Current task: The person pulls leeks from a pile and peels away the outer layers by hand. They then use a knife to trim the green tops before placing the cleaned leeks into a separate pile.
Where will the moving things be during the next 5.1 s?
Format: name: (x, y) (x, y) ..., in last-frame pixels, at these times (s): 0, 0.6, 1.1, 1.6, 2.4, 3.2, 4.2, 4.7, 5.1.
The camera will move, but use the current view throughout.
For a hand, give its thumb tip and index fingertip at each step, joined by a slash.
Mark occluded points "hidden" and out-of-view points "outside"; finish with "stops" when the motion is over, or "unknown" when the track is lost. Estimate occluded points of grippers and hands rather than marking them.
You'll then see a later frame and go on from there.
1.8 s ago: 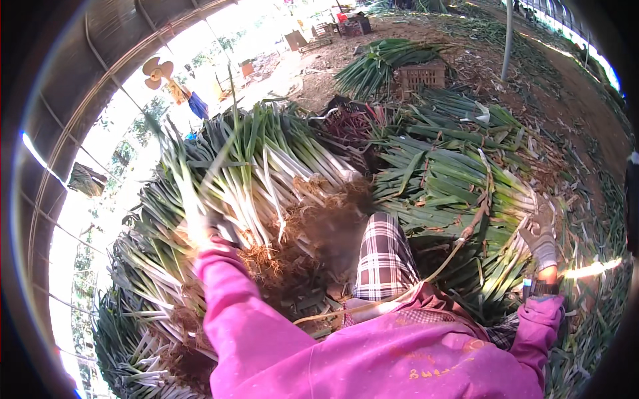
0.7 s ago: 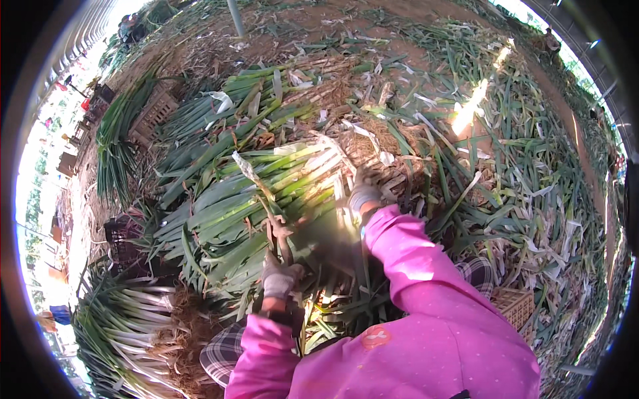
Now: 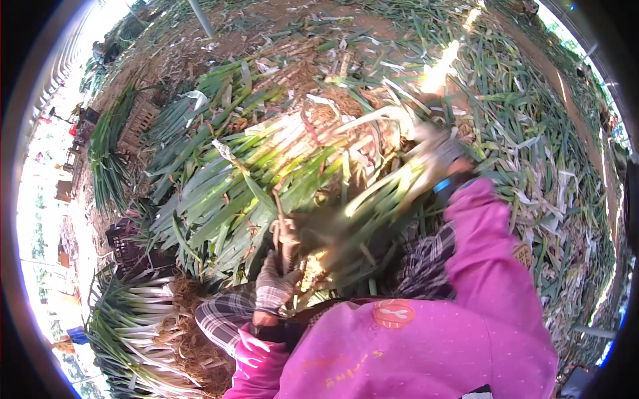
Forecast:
air nozzle peeling tool with hose: (286, 237) (295, 230) (297, 230) (298, 226) (294, 223) (292, 216) (164, 231) (177, 203) (313, 272)
bundle of unpeeled leeks: (290, 185) (290, 185) (290, 185) (290, 185) (290, 185) (290, 185) (266, 187) (286, 175) (274, 199)
handful of leek leaf scraps: (394, 185) (390, 210) (403, 204) (525, 175) hidden hidden hidden hidden hidden
left hand: (299, 270)/(284, 251) (301, 266)/(284, 247) (303, 274)/(285, 257) (309, 265)/(291, 248) (300, 261)/(284, 247) (291, 264)/(278, 241) (175, 238)/(176, 238) (197, 229)/(192, 215) (324, 336)/(309, 284)
right hand: (425, 139)/(426, 116) (405, 169)/(416, 161) (365, 215)/(374, 207) (454, 164)/(461, 155) (357, 232)/(362, 230) (352, 207)/(359, 191) (254, 224)/(247, 219) (291, 212)/(294, 199) (318, 207)/(328, 196)

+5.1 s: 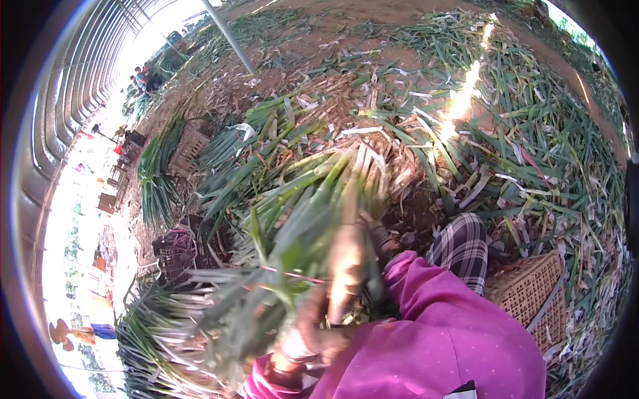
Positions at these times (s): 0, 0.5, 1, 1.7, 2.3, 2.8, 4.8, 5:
air nozzle peeling tool with hose: (345, 259) (348, 277) (258, 308) (328, 275) (267, 264) (247, 257) (364, 191) (357, 194)
bundle of unpeeled leeks: (319, 214) (339, 222) (322, 221) (332, 204) (367, 172) (370, 182) (384, 181) (384, 181)
bundle of unpeeled leeks: (275, 150) (275, 150) (275, 150) (275, 150) (275, 150) (275, 150) (275, 150) (259, 145)
left hand: (353, 325)/(344, 279) (346, 313)/(348, 292) (279, 294)/(276, 294) (355, 272)/(357, 271) (295, 289)/(276, 276) (271, 275)/(260, 264) (248, 164)/(249, 166) (247, 166)/(251, 166)
right hand: (360, 229)/(369, 220) (382, 208)/(395, 196) (374, 154)/(381, 153) (337, 161)/(340, 138) (297, 188)/(295, 182) (369, 259)/(371, 250) (354, 198)/(359, 171) (349, 197)/(355, 175)

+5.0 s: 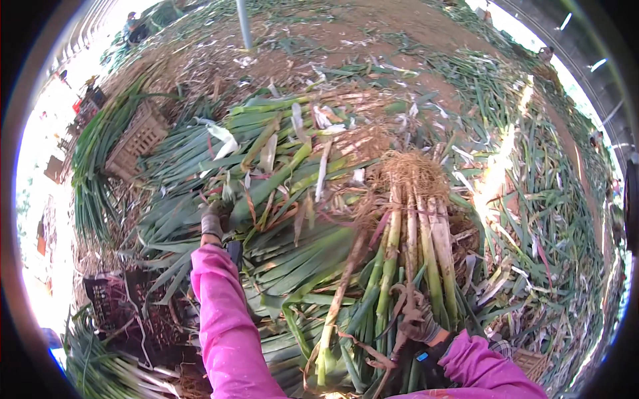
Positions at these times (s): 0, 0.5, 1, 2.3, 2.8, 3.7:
air nozzle peeling tool with hose: (408, 311) (401, 299) (449, 326) outside outside outside
bundle of unpeeled leeks: (265, 185) (296, 235) (382, 360) (381, 315) stops
loose leek leaf with white end: (285, 175) (318, 225) (404, 306) hidden (436, 276) (436, 276)
left hand: (232, 192)/(238, 193) (208, 271)/(219, 279) outside outside outside outside
right hand: (403, 322)/(409, 279) (395, 305)/(395, 298) (433, 322)/(432, 311) outside outside outside

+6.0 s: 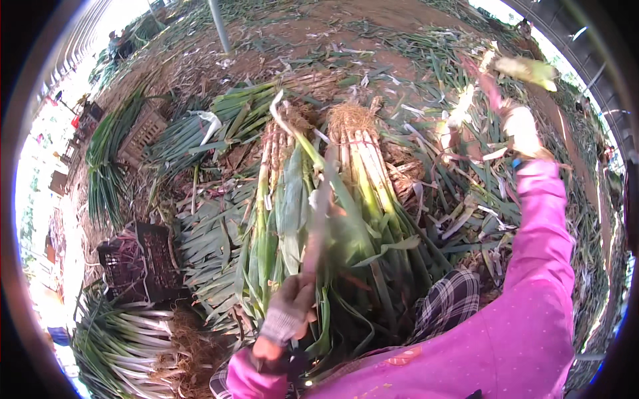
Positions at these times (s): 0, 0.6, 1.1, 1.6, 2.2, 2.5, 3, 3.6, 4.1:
long knife: (319, 214) (325, 193) (240, 223) (256, 183) (205, 165) (216, 196) (209, 203) hidden hidden
pink plastic tie: (357, 143) (329, 150) (363, 157) (331, 81) (277, 117) (293, 110) (270, 102) hidden (43, 192)
pink plastic tie: hidden hidden hidden hidden hidden (258, 146) (297, 135) (373, 318) (101, 306)
loose leek leaf with white end: (315, 158) (315, 158) (315, 158) (315, 158) (290, 143) (280, 152) (278, 137) (262, 206) (254, 261)
left hand: (311, 288)/(316, 283) (328, 242)/(325, 244) (260, 298)/(260, 299) (259, 219)/(264, 220) (244, 222)/(239, 219) (259, 251)/(250, 250) (249, 244)/(241, 243) (353, 299)/(320, 218) unknown
right hand: (501, 115)/(502, 110) (347, 159)/(349, 154) (374, 162)/(380, 156) (310, 116)/(312, 102) (296, 130)/(297, 125) (278, 139)/(279, 133) (328, 104)/(332, 111) (294, 201)/(262, 184) (333, 233)/(322, 219)

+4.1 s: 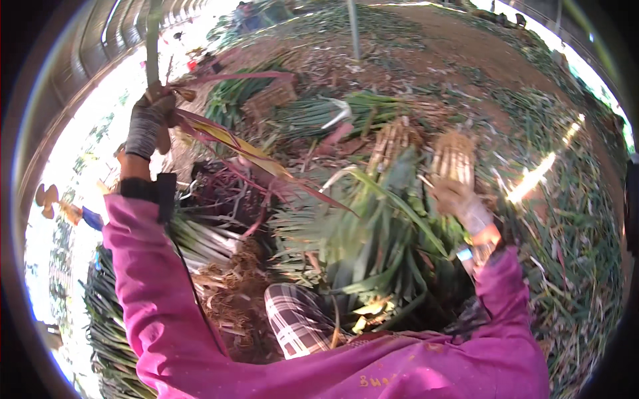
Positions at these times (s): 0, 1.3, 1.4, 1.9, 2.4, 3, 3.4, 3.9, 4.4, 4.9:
air nozzle peeling tool with hose: hidden hidden hidden hidden (404, 272) (359, 228) (330, 212) (354, 222) (389, 261) (411, 301)
bundle of unpeeled leeks: (379, 209) (379, 209) (379, 209) (379, 209) (379, 209) (379, 209) (379, 209) (399, 208) (448, 214) (448, 214)
loose leek leaf with white end: (384, 192) (452, 211) (535, 206) hidden hidden hidden hidden hidden hidden hidden
single leek: hidden hidden hidden hidden hidden hidden hidden (423, 217) (432, 244) (432, 240)
left hand: (173, 88)/(171, 85) (309, 209)/(311, 202) (370, 272)/(372, 261) (323, 300)/(321, 294) (376, 340)/(391, 316) (376, 256)/(367, 245) (355, 238)/(343, 230) (378, 237)/(371, 227) (393, 294)/(383, 265) (396, 329)/(393, 298)
right hand: (445, 189)/(439, 182) (535, 217)/(535, 207) (590, 238)/(596, 234) (479, 242)/(485, 227) (433, 263)/(396, 264) (389, 259)/(392, 239) (411, 196)/(417, 192) (446, 265)/(450, 251) (447, 257)/(462, 242) (413, 277)/(425, 263)

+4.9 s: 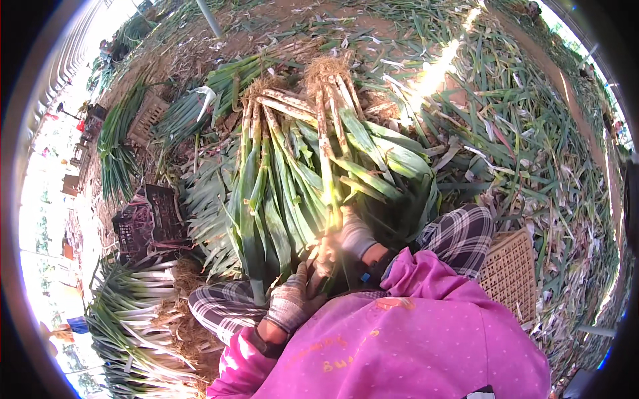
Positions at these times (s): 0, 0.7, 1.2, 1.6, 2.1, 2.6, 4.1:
air nozzle peeling tool with hose: (323, 257) (305, 139) (321, 227) (320, 194) (328, 139) (327, 140) (345, 215)
single leek: (329, 180) (322, 167) (335, 163) (343, 166) (352, 160) (346, 160) (374, 147)
left hand: (321, 292)/(303, 262) (316, 154)/(306, 144) (319, 258)/(312, 217) (322, 233)/(312, 205) (328, 158)/(318, 148) (339, 154)/(323, 147) (344, 254)/(333, 226)
right hand: (325, 226)/(334, 205) (338, 242)/(343, 213) (337, 207)/(337, 202) (347, 217)/(343, 223) (351, 209)/(347, 219) (352, 213)/(349, 215) (364, 189)/(367, 186)

